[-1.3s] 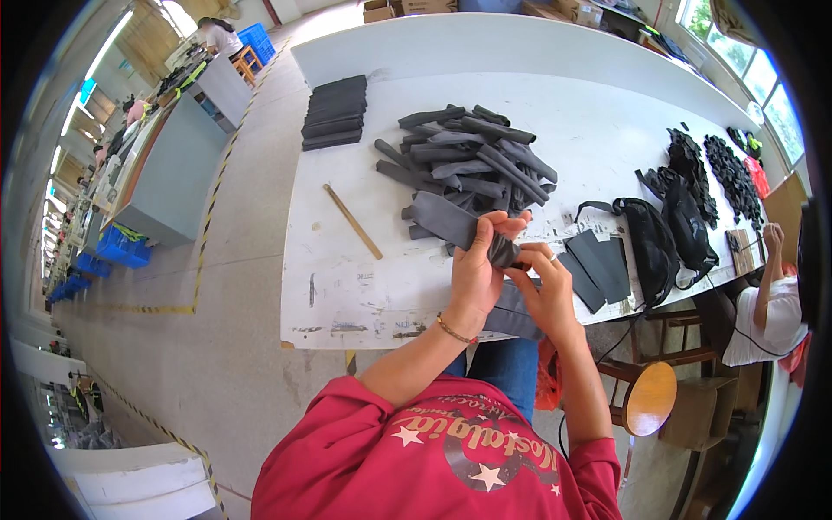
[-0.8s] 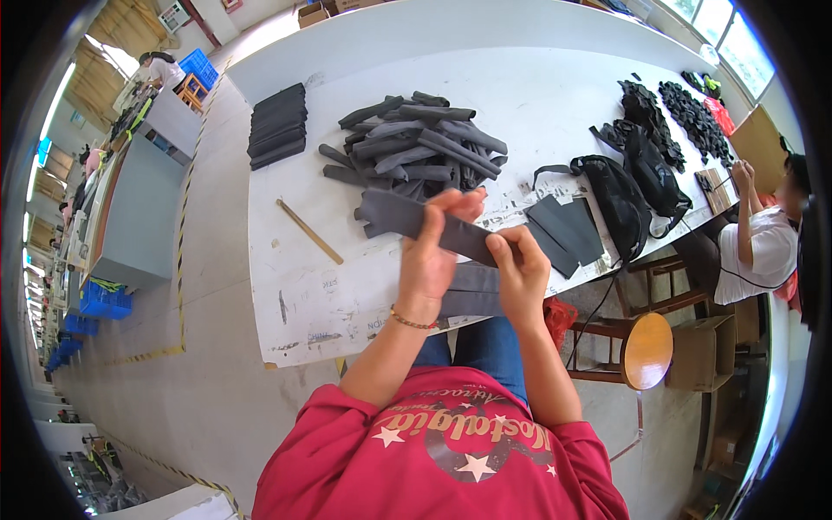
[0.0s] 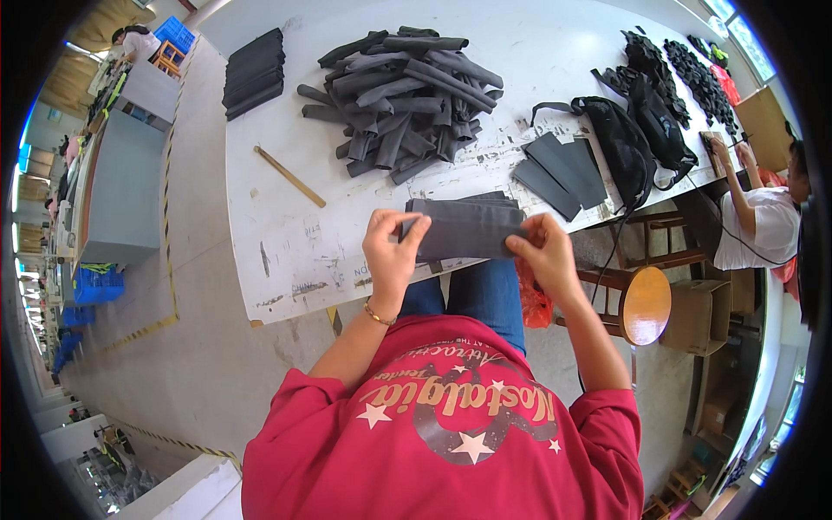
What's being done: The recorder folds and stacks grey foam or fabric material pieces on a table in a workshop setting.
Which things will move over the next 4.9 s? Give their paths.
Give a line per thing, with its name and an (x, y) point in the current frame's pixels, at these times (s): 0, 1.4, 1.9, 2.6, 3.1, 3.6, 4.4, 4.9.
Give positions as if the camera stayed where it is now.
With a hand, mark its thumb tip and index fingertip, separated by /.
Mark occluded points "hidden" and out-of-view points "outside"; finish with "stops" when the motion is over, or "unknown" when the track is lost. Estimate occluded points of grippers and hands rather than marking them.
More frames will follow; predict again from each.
grey fabric sleeve: hidden (406, 129) (404, 132) (418, 150) (423, 151) (394, 139) (385, 149) (402, 150)
flat dark grey insert strip: hidden (524, 183) (506, 198) (521, 199) (523, 199) (483, 194) (464, 185) hidden
left hand: (427, 218)/(416, 218) (425, 146)/(432, 128) (433, 141)/(442, 134) (429, 139)/(442, 136) (434, 140)/(449, 137) (454, 148)/(462, 134) (425, 139)/(442, 144) (403, 128)/(432, 122)
right hand: (509, 241)/(524, 230) (516, 201)/(532, 186) (489, 214)/(495, 175) (503, 204)/(500, 183) (506, 201)/(502, 179) (471, 203)/(481, 165) (473, 212)/(476, 192) (484, 194)/(488, 185)

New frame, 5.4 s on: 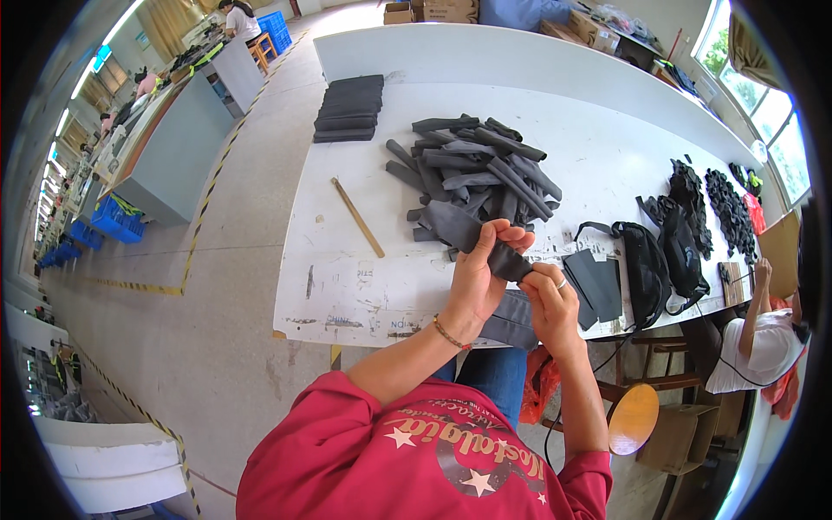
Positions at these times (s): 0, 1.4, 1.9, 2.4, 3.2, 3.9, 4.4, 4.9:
grey fabric sleeve: (473, 235) (496, 262) (510, 294) (512, 310) stops
grey fabric sleeve: (520, 188) (520, 188) (520, 188) (520, 188) (484, 218) (483, 228) (492, 234) (487, 228)
flat dark grey insert strip: hidden hidden hidden (565, 294) (569, 293) (556, 288) (554, 289) (543, 281)
left hand: (484, 225)/(504, 225) (469, 235)/(496, 229) (461, 264)/(462, 258) (511, 196)/(511, 198) (485, 218)/(489, 217) (495, 226)/(496, 226) (503, 233)/(500, 223) (518, 251)/(496, 216)
right hand: (524, 286)/(528, 279) (526, 286)/(533, 288) (548, 302)/(546, 296) (576, 299)/(584, 295) (575, 301)/(576, 298) (541, 301)/(562, 294) (547, 297)/(551, 278) (531, 290)/(545, 264)

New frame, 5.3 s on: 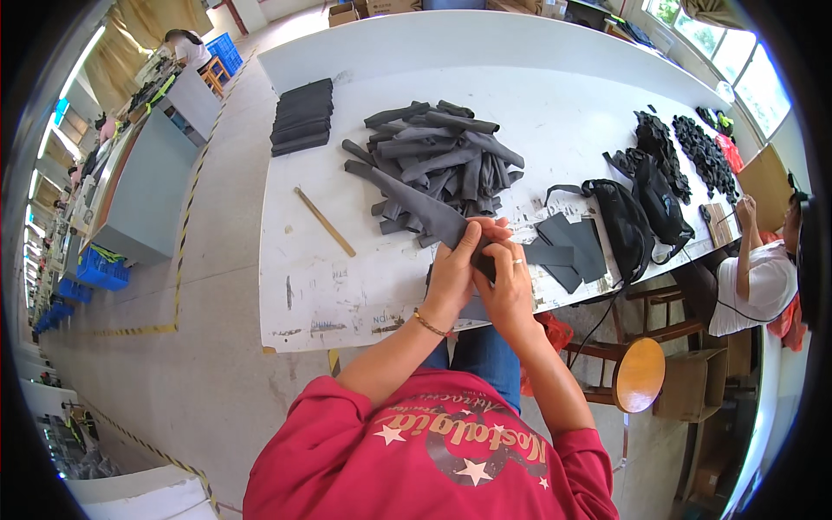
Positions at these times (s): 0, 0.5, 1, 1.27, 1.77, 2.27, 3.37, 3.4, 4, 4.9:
grey fabric sleeve: (424, 208) (439, 223) (433, 211) (442, 210) (439, 218) (430, 214) (488, 277) (487, 280) stops
grey fabric sleeve: hidden hidden hidden hidden hidden hidden (498, 147) (498, 147) (498, 147) (502, 192)
left hand: (474, 223)/(493, 224) (463, 216)/(483, 215) (435, 188)/(452, 188) (456, 199)/(477, 207) (459, 214)/(485, 217) (453, 207)/(482, 204) (445, 256)/(445, 251) (448, 263)/(447, 257) (484, 186)/(473, 180) (497, 205)/(484, 194)
right hand: (479, 269)/(488, 250) (495, 273)/(502, 265) (496, 275)/(504, 272) (493, 273)/(503, 270) (494, 270)/(502, 265) (484, 252)/(494, 250) (527, 271)/(530, 275) (525, 278)/(530, 282) (538, 269)/(541, 268) (506, 231)/(522, 216)

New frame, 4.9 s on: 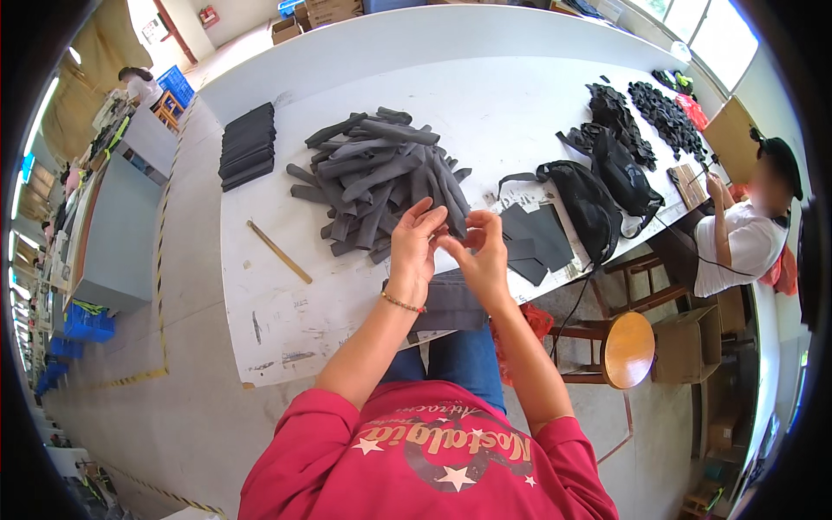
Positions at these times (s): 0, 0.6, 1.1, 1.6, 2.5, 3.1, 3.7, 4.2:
grey fabric sleeve: hidden (399, 220) (408, 222) (383, 221) (385, 228) (402, 228) (388, 237) (379, 230)
flat dark grey insert strip: (517, 250) (517, 250) (517, 250) (502, 256) (479, 267) (487, 256) (440, 267) (442, 265)
left hand: (442, 211)/(430, 201) (422, 211)/(421, 210) (420, 209)/(425, 213) (398, 221)/(403, 215) (402, 218)/(407, 219) (421, 222)/(425, 224) (423, 228)/(443, 226) (416, 229)/(436, 226)
right hand: (455, 237)/(470, 218) (484, 232)/(485, 224) (455, 245)/(458, 243) (508, 269)/(504, 252) (471, 284)/(480, 260) (479, 262)/(473, 246) (431, 272)/(439, 254) (447, 279)/(452, 265)

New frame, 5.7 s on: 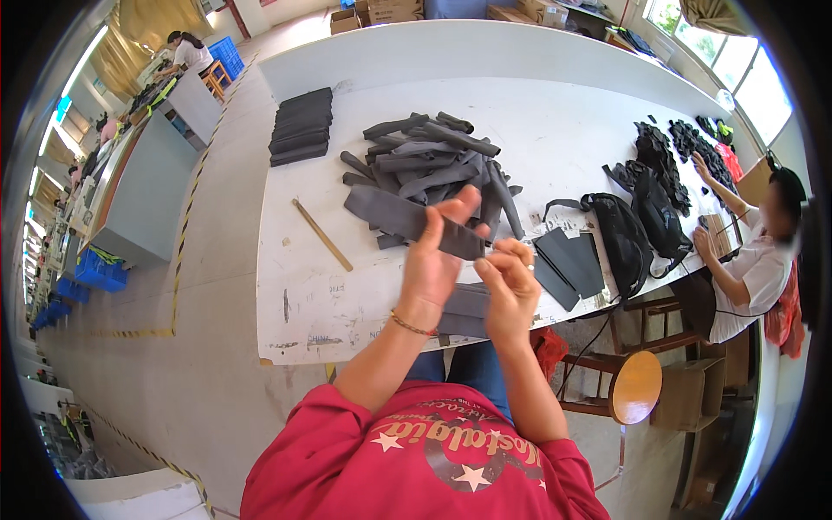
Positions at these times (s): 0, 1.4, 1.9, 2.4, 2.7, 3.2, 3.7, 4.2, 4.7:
grey fabric sleeve: (413, 221) (449, 245) (484, 289) (480, 305) (476, 299) stops
grey fabric sleeve: (504, 199) (504, 199) (504, 199) (504, 199) (504, 199) (504, 199) (495, 192) (436, 187) (492, 229)
flat dark grey insert strip: hidden (552, 280) (552, 280) (552, 280) (552, 280) (552, 280) (550, 278) (540, 256) (556, 240)
left hand: (427, 209)/(457, 206) (448, 225)/(467, 216) (441, 263)/(443, 261) (429, 286)/(417, 271) (434, 316)/(422, 292) (466, 214)/(463, 216) (487, 193)/(482, 191) (428, 187)/(433, 181) (479, 227)/(480, 226)
right hand: (481, 265)/(485, 263) (494, 264)/(494, 266) (527, 287)/(527, 287) (524, 306)/(531, 305) (518, 292)/(526, 292) (555, 284)/(563, 275) (547, 298)/(546, 293) (521, 272)/(539, 267) (522, 238)/(527, 201)

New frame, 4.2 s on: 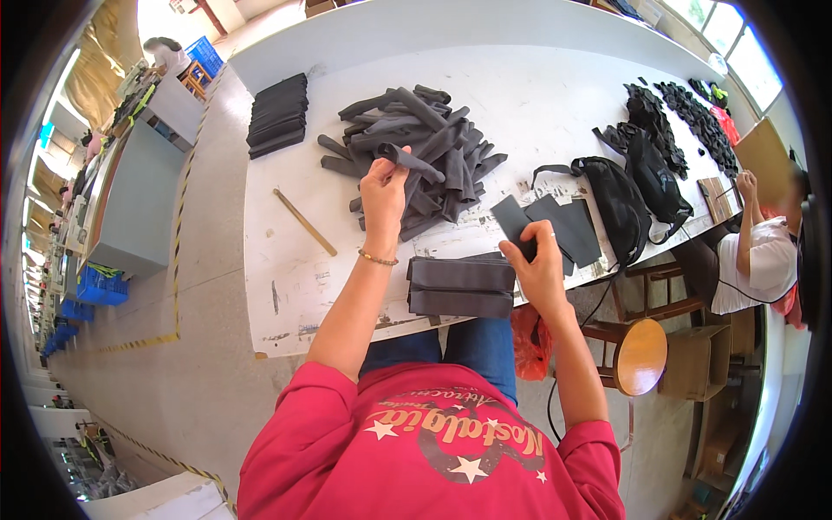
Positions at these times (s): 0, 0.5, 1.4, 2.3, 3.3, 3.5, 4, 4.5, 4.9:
grey fabric sleeve: (411, 162) (469, 202) (463, 211) (413, 201) (402, 195) (404, 195) (414, 194) (408, 193) (399, 189)
flat dark grey insert strip: (520, 227) (526, 209) (528, 213) (489, 201) (490, 247) (493, 246) (489, 230) (475, 225) (448, 244)
left hand: (403, 163)/(408, 157) (457, 200)/(459, 199) (443, 205)/(452, 199) (395, 185)/(427, 191) (414, 190)/(419, 186) (411, 190)/(422, 187) (426, 192)/(438, 191) (441, 201)/(451, 195) (450, 204)/(464, 205)
right hand: (507, 244)/(526, 237) (500, 209)/(501, 168) (523, 219)/(518, 197) (489, 212)/(499, 189) (483, 265)/(494, 247) (482, 269)/(494, 251) (486, 239)/(487, 220) (475, 238)/(482, 209) (454, 252)/(460, 227)

